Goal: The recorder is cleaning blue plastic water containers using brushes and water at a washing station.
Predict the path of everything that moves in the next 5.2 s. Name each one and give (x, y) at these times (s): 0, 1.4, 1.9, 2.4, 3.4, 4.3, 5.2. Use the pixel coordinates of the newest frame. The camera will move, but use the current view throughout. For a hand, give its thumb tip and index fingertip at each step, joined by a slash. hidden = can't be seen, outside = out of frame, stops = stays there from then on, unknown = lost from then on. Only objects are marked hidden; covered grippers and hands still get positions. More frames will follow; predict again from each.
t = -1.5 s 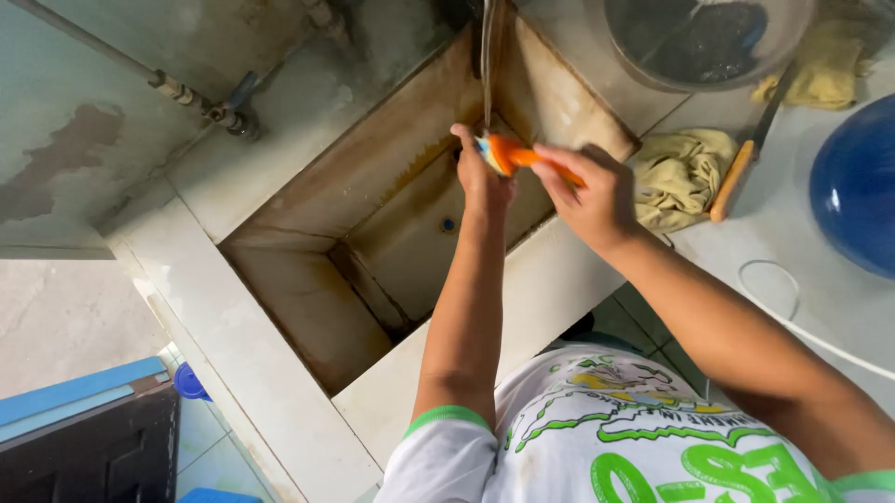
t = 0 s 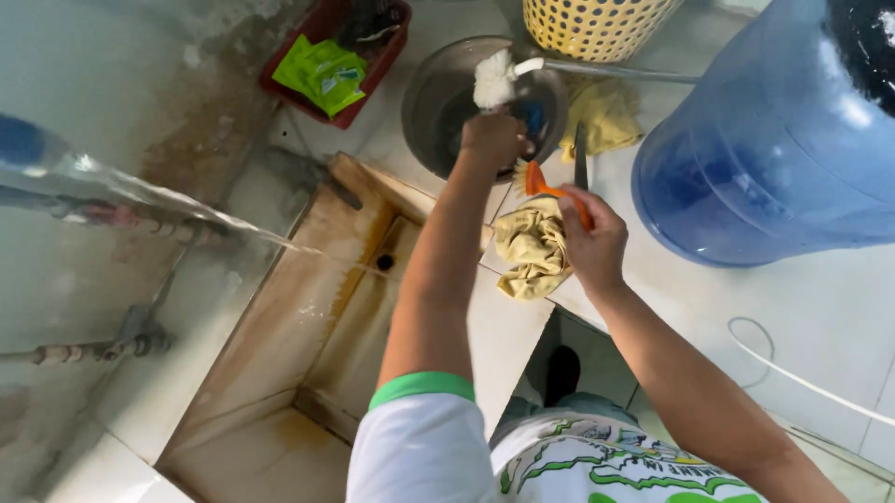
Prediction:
orange scrub brush: (550, 190) (583, 167) (565, 166) (569, 163) (574, 166) (534, 178) (534, 167)
blue bottle cap: (530, 120) (511, 116) (511, 116) (500, 131) (503, 126) (497, 124) (483, 169)
left hand: (534, 149)/(519, 140) (454, 145)/(475, 129) (488, 153)/(518, 151) (493, 137)/(506, 117) (493, 116)/(506, 109) (501, 145)/(513, 133) (444, 142)/(504, 128)
right hand: (562, 201)/(561, 189) (599, 181)/(598, 170) (580, 178)/(578, 168) (586, 174)/(585, 166) (592, 177)/(590, 167) (553, 188)/(552, 177) (553, 180)/(552, 166)

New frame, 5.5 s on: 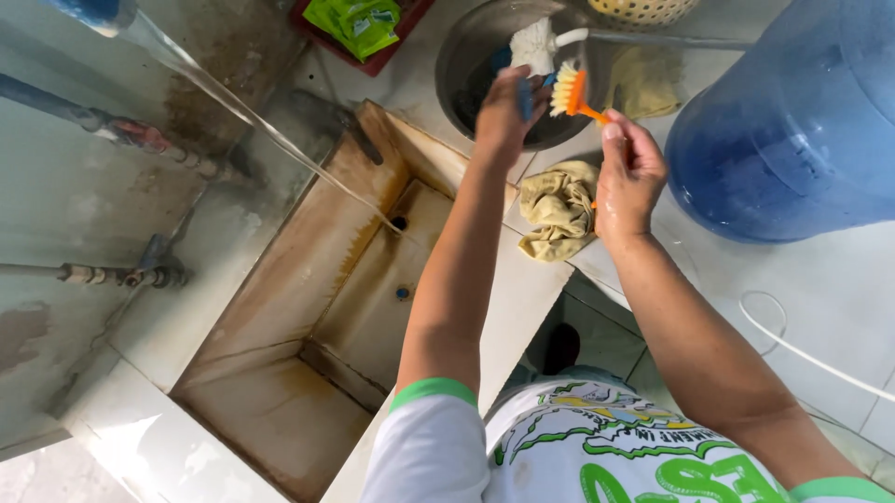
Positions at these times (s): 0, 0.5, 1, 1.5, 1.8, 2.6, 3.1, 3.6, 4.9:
orange scrub brush: (592, 113) (588, 103) (575, 110) (457, 198) (425, 247) (351, 283) (362, 280) (324, 296) (317, 279)
blue bottle cap: (524, 98) (349, 330) stops
blue bottle cap: (501, 60) (499, 53) (498, 47) (388, 207) (358, 257) (290, 304) (301, 296) hidden (324, 293)
left hand: (505, 71)/(534, 63) (532, 40)/(537, 29) (506, 69)/(482, 43) (421, 195)/(403, 161) (390, 237)/(369, 201) (287, 256)/(305, 232) (294, 249)/(325, 242) (317, 247)/(348, 239) (287, 267)/(312, 245)
right hand: (611, 126)/(611, 112) (592, 115)/(601, 98) (581, 121)/(589, 104) (468, 207)/(462, 191) (433, 248)/(423, 235) (359, 293)/(356, 274) (376, 285)/(372, 267) (351, 301)/(340, 289) (334, 289)/(333, 272)

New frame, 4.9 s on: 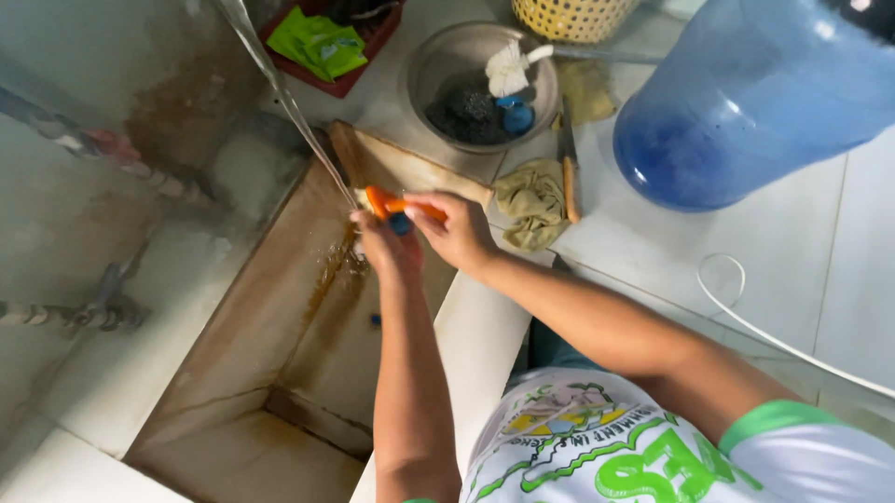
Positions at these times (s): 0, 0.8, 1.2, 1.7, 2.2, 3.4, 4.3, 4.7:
orange scrub brush: (397, 205) (437, 236) (461, 240) (455, 243) (438, 224) (440, 208) (531, 106) (551, 109)
blue bottle cap: (400, 222) (399, 224) (409, 232) (404, 230) (405, 218) (409, 214) (424, 229) (431, 227)
left hand: (347, 214)/(372, 194) (368, 217)/(399, 192) (370, 229)/(401, 200) (349, 239)/(396, 214) (351, 242)/(401, 207) (392, 212)/(402, 194) (395, 211)/(421, 210) (407, 200)/(426, 199)
right hand: (413, 216)/(412, 200) (441, 239)/(438, 223) (462, 250)/(457, 233) (462, 251)/(456, 235) (450, 234)/(441, 218) (450, 217)/(447, 201) (532, 118)/(536, 110) (547, 110)/(554, 101)

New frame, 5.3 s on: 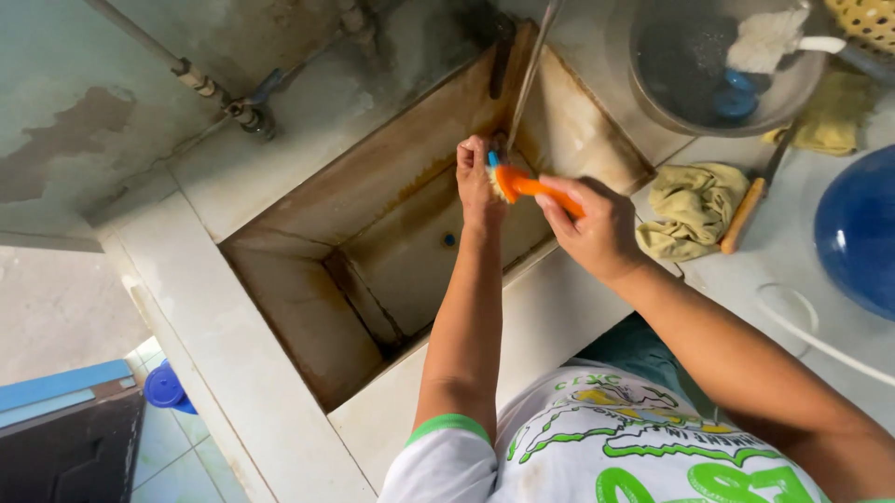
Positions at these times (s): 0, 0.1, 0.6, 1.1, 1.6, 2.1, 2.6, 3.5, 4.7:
orange scrub brush: (531, 187) (523, 148) (736, 15) (793, 22) (805, 76) (806, 86) (768, 99) stops
blue bottle cap: (494, 159) (504, 174) (585, 158) hidden hidden hidden (616, 83) (476, 177) (466, 209)
white and green toothbrush: hidden hidden hidden hidden hidden outside (692, 9) (498, 194) (470, 222)
left hand: (477, 139)/(482, 144) (481, 139)/(491, 144) (573, 105)/(588, 131) (731, 16)/outside (733, 12)/(726, 9) (677, 23)/(668, 22) (649, 76)/(641, 74) (430, 164)/(478, 138) (415, 163)/(451, 179)
right hand: (543, 192)/(548, 173) (537, 165)/(542, 147) (732, 35)/(749, 16) (754, 32)/outside (741, 36)/outside (755, 29)/(760, 7) (704, 22)/(704, 10) (524, 217)/(505, 191) (500, 239)/(479, 217)

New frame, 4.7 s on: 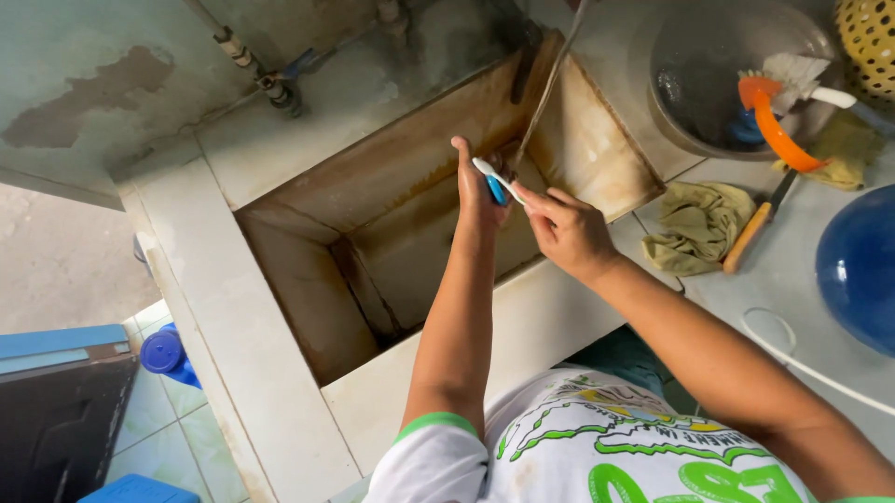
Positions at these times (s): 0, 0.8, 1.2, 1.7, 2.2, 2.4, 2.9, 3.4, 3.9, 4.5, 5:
blue bottle cap: (495, 189) (496, 169) (502, 160) (514, 166) (523, 147) (520, 154) (507, 162) (506, 151) (499, 148) (509, 150) (502, 157)
white and green toothbrush: (512, 189) (515, 211) (535, 186) (553, 177) (529, 180) (533, 168) (524, 164) (515, 192) (526, 170) (517, 170) (542, 179)
left hand: (452, 135)/(484, 157) (459, 126)/(491, 148) (461, 134)/(513, 140) (487, 130)/(539, 144) (484, 129)/(529, 122) (495, 127)/(531, 132) (489, 110)/(535, 153) (466, 124)/(512, 126) (458, 119)/(510, 126) (466, 132)/(507, 127) (460, 148)/(502, 130)
right hand: (538, 209)/(522, 183) (537, 231)/(525, 207) (567, 202)/(548, 184) (576, 194)/(560, 176) (544, 205)/(534, 190) (559, 186)/(548, 168) (569, 177)/(541, 163) (537, 210)/(528, 187) (566, 187)/(543, 165) (546, 198)/(530, 176) (558, 201)/(549, 180)

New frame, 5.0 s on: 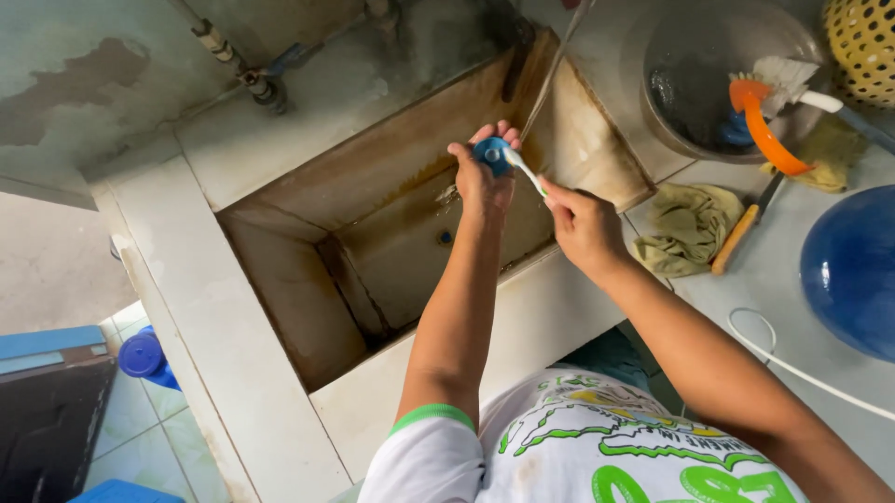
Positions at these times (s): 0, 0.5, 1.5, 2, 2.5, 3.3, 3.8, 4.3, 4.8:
blue bottle cap: (492, 155) (494, 154) (535, 128) (515, 129) (533, 133) (523, 132) (511, 131) (498, 133) (514, 122)
white and green toothbrush: (533, 179) (520, 148) (732, 88) stops
left hand: (449, 147)/(491, 128) (450, 143)/(491, 126) (516, 108)/(531, 95) (487, 123)/(521, 98) (508, 109)/(516, 101) (494, 125)/(523, 106) (504, 147)/(498, 130) (499, 135)/(493, 133) (515, 122)/(519, 140)
right hand: (550, 199)/(540, 179) (543, 184)/(529, 156) (543, 122)/(543, 116) (489, 127)/(501, 124) (519, 113)/(515, 109) (521, 152)/(526, 100) (521, 131)/(519, 136) (508, 140)/(515, 143) (522, 120)/(525, 126)

